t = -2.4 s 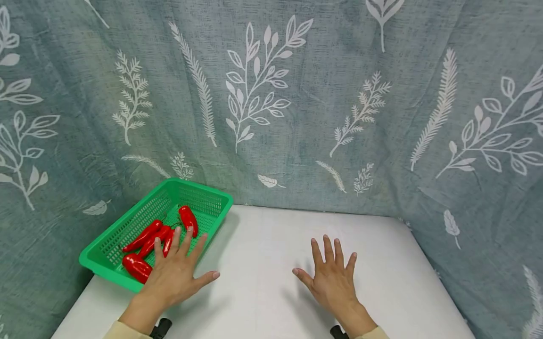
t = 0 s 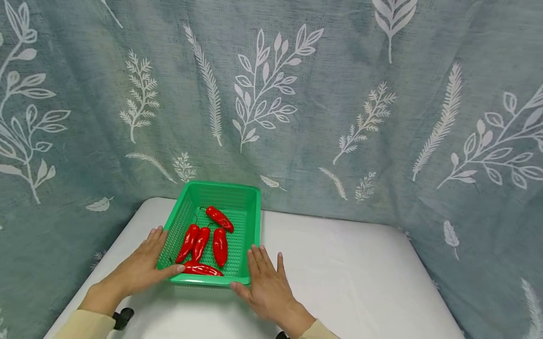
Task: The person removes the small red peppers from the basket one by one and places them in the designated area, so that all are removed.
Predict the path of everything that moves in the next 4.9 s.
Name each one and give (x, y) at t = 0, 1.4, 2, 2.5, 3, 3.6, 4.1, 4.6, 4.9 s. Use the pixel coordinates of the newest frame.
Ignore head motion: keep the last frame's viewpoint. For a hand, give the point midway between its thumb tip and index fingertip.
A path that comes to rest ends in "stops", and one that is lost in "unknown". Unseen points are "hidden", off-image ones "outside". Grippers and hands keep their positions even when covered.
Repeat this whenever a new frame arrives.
green plastic basket: (214, 233) (262, 247) stops
small red pepper: (201, 270) (252, 287) (252, 287) (251, 287) (251, 287) (251, 287) (250, 287) (250, 286) (246, 283)
small red pepper: (221, 247) (267, 249) (263, 245) (264, 237) stops
small red pepper: (220, 218) (262, 228) stops
left hand: (185, 246) (236, 265) (233, 266) unknown

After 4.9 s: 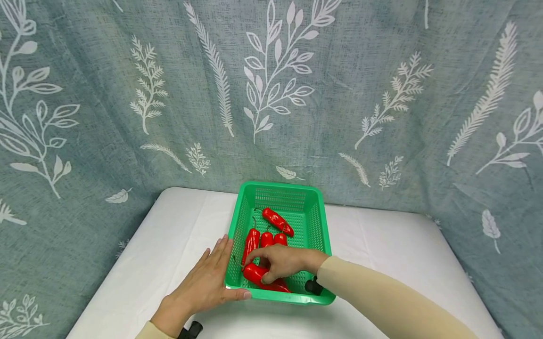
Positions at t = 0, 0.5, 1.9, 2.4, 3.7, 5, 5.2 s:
small red pepper: (264, 279) (263, 277) (294, 231) (321, 220) (349, 238) (347, 243) (346, 243)
right hand: (263, 270) (259, 270) (295, 214) (324, 204) (353, 225) (351, 231) (351, 232)

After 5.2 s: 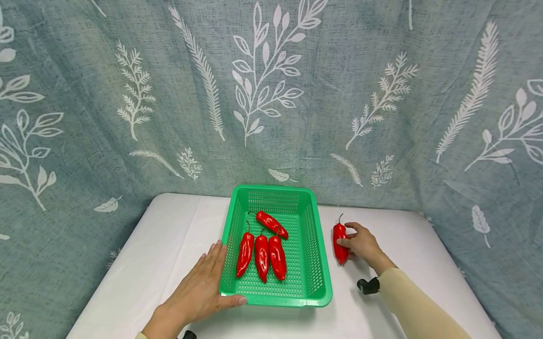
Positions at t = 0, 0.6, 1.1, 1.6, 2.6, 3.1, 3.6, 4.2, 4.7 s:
small red pepper: (277, 258) (277, 258) (277, 258) (277, 258) (277, 258) (277, 258) (272, 259) (270, 246) (277, 236)
right hand: (345, 231) (347, 230) (342, 213) (296, 206) (274, 231) (275, 241) (275, 241) (273, 231) (282, 220)

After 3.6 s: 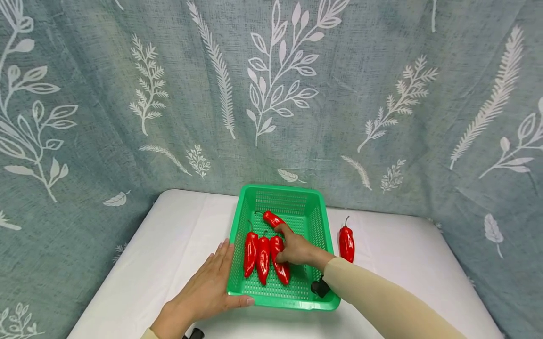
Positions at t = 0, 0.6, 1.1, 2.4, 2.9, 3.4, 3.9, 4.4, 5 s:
small red pepper: (280, 260) (279, 247) (287, 237) (338, 224) (357, 223) (369, 227) (372, 234) (373, 241) (370, 247)
right hand: (282, 242) (281, 232) (291, 221) (338, 207) (356, 207) (368, 211) (371, 220) (372, 228) (369, 234)

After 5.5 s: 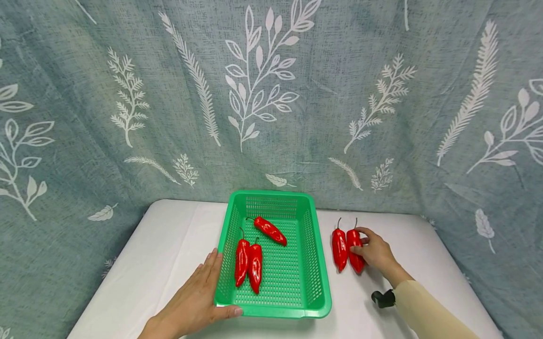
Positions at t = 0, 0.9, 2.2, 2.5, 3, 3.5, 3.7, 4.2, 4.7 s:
right hand: (358, 237) (361, 235) (331, 215) (311, 208) (283, 203) (271, 206) (269, 207) (267, 212) (265, 220)

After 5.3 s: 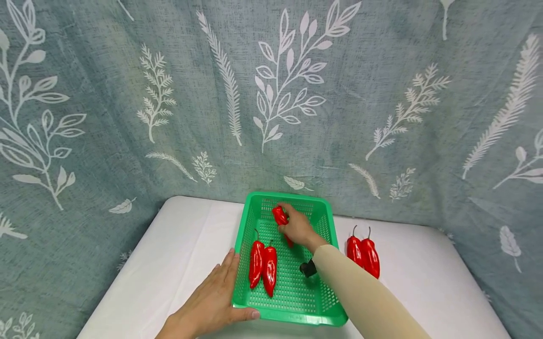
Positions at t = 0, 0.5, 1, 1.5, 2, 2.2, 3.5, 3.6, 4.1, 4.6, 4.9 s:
small red pepper: (283, 224) (288, 224) (288, 222) (292, 222) (305, 226) (310, 228) (379, 236) (385, 240) (396, 252) (391, 261) (389, 261)
right hand: (285, 213) (290, 210) (291, 208) (297, 208) (308, 211) (314, 213) (382, 222) (387, 225) (397, 238) (393, 245) (391, 247)

